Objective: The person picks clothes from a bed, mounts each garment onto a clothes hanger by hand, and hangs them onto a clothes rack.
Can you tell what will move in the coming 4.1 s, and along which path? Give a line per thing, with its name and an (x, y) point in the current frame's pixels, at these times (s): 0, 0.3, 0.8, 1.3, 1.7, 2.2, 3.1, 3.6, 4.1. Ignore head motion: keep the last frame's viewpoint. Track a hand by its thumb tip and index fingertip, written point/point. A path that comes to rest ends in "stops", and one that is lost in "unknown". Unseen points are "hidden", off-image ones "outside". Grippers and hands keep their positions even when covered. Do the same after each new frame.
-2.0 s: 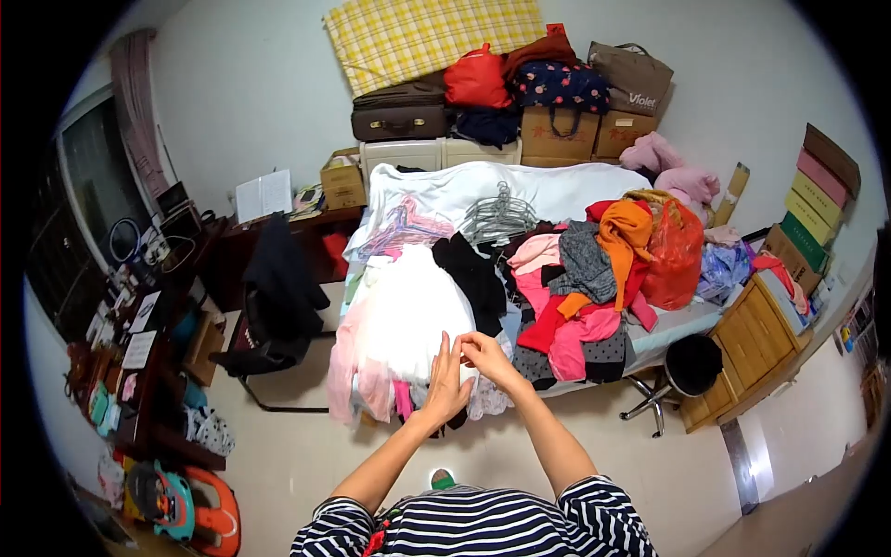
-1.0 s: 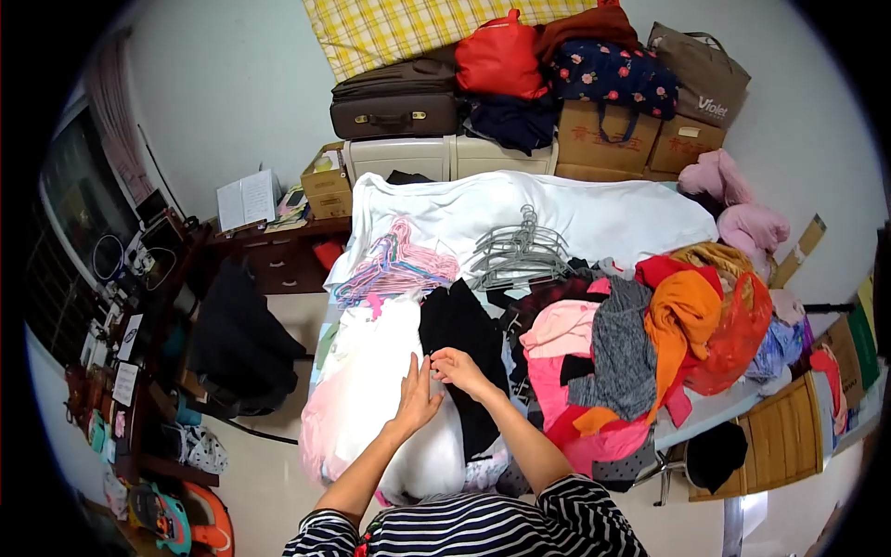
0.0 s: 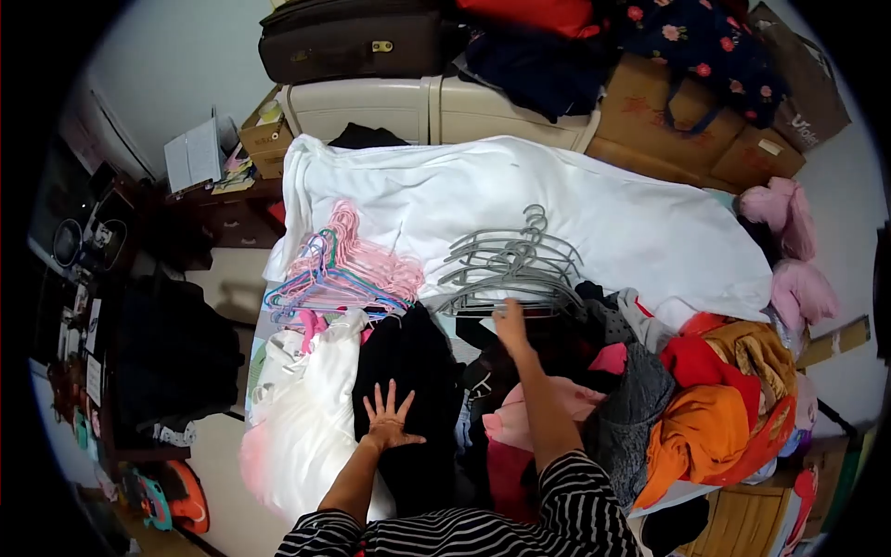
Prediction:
white dress with pink flamingo motifs: (317, 425) (317, 425) (317, 425) (317, 425) (339, 423) (334, 452) (344, 480) (368, 467) (355, 498)
gray clothes hanger: hidden (509, 285) (499, 302) (490, 311) (440, 377) (381, 442) (404, 465) (405, 486) (432, 524)
left hand: (425, 443)/(412, 392) (425, 438)/(410, 390) (426, 436)/(411, 389) (422, 435)/(411, 393) (320, 385)/(302, 371) (366, 509)/(362, 489) (407, 538)/(414, 531) (351, 435)/(347, 412) (353, 448)/(346, 442)
right hand: (494, 312)/(504, 298) (512, 299)/(518, 283) (498, 316)/(505, 297) (494, 319)/(494, 313) (451, 384)/(458, 386) (373, 444)/(372, 450) (404, 489)/(416, 485) (413, 507)/(418, 506) (469, 548)/(456, 532)

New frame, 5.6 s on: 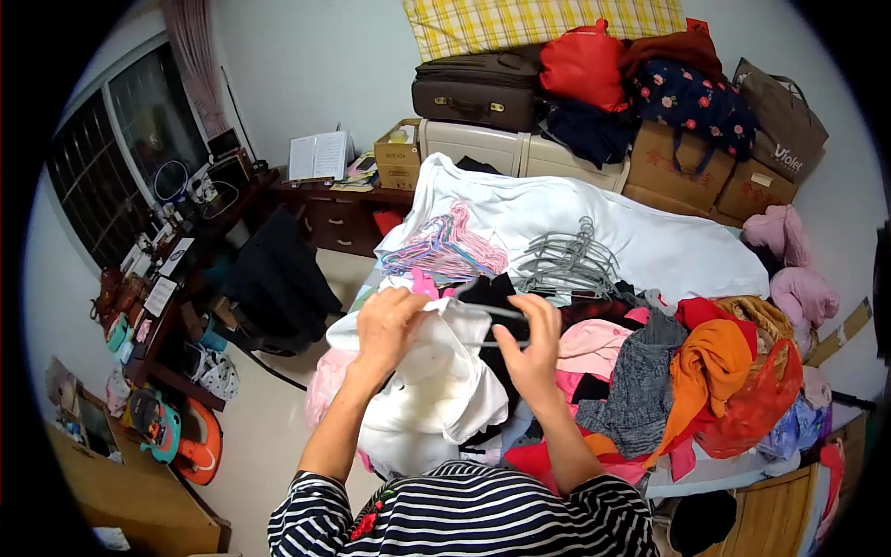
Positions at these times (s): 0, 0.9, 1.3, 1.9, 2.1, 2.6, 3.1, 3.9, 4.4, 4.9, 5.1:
white dress with pink flamingo motifs: (425, 383) (306, 431) (337, 416) (363, 397) (359, 405) (377, 414) (381, 414) (393, 413) (387, 394) (388, 395) (380, 392)
gray clothes hanger: (466, 313) (283, 338) (304, 345) (302, 302) (323, 328) (326, 348) (325, 360) (347, 350) (364, 319) (373, 316) (362, 309)
left hand: (428, 317)/(428, 308) (249, 345)/(249, 338) (258, 346)/(256, 337) (263, 322)/(264, 316) (282, 333)/(282, 327) (289, 351)/(284, 339) (282, 359)/(280, 348) (314, 350)/(315, 340) (295, 314)/(296, 313) (303, 309)/(300, 313) (297, 303)/(296, 307)
right hand: (503, 327)/(516, 306) (372, 413)/(366, 391) (421, 362)/(427, 352) (440, 324)/(457, 330) (428, 341)/(442, 342) (456, 349)/(432, 333) (455, 350)/(429, 336) (450, 341)/(451, 335) (458, 308)/(464, 306) (441, 304)/(446, 296) (432, 289)/(434, 265)

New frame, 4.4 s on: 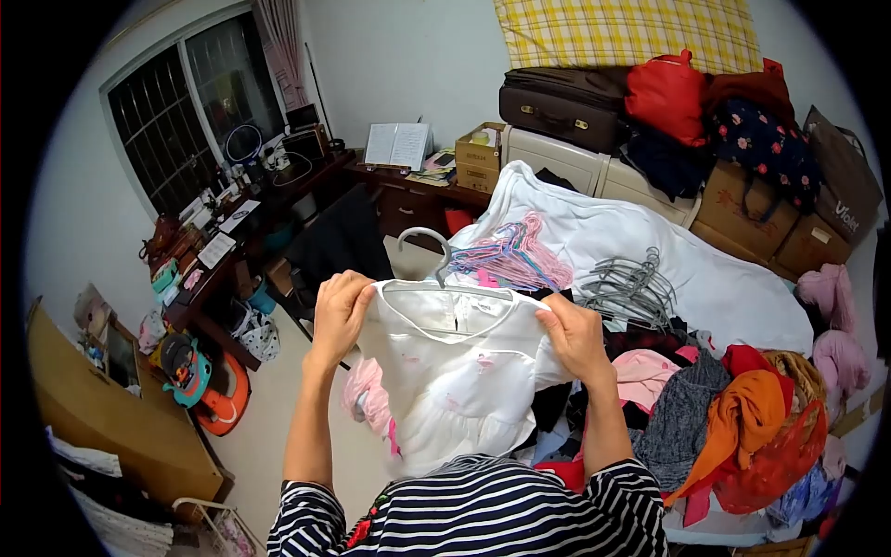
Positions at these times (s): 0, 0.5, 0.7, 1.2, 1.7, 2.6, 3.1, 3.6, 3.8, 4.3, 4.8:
white dress with pink flamingo motifs: (452, 383) (454, 384) (449, 379) (440, 349) (386, 304) (312, 397) (194, 472) (148, 500) (153, 501) (117, 489) (98, 502)
gray clothes hanger: (445, 306) (455, 304) (447, 296) (393, 243) (299, 198) (251, 339) (148, 422) (105, 454) (109, 457) hidden hidden
left hand: (374, 289)/(374, 288) (383, 285)/(379, 289) (379, 279)/(375, 282) (316, 241)/(321, 249) (226, 236)/(234, 238) (194, 359)/(198, 365) (127, 439)/(129, 439) (133, 519)/(116, 531) (143, 521)/(126, 537) unknown
right hand: (540, 311)/(544, 311) (524, 305)/(528, 298) (522, 288)/(527, 265) (541, 299)/(536, 289) (512, 341)/(505, 335) (351, 301)/(344, 295) (188, 390)/(196, 390) (128, 417)/(132, 422) (131, 409)/(134, 415) (86, 422)/(88, 428) unknown

